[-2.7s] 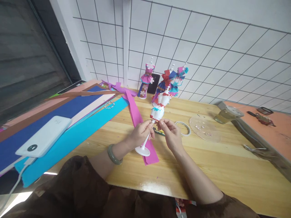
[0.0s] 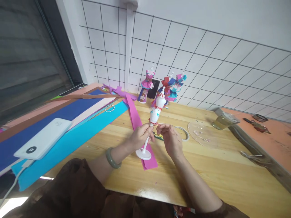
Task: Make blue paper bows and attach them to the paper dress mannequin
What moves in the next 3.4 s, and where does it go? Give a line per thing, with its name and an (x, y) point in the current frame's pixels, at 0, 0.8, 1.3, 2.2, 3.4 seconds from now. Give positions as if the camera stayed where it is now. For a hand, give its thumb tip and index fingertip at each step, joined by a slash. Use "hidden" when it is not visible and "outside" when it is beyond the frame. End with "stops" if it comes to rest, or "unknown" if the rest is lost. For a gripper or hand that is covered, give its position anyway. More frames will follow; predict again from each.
right hand: (169, 127)/(160, 129) (158, 133)/(155, 135) (161, 127)/(156, 133) (159, 131)/(159, 135) (156, 129)/(158, 125)

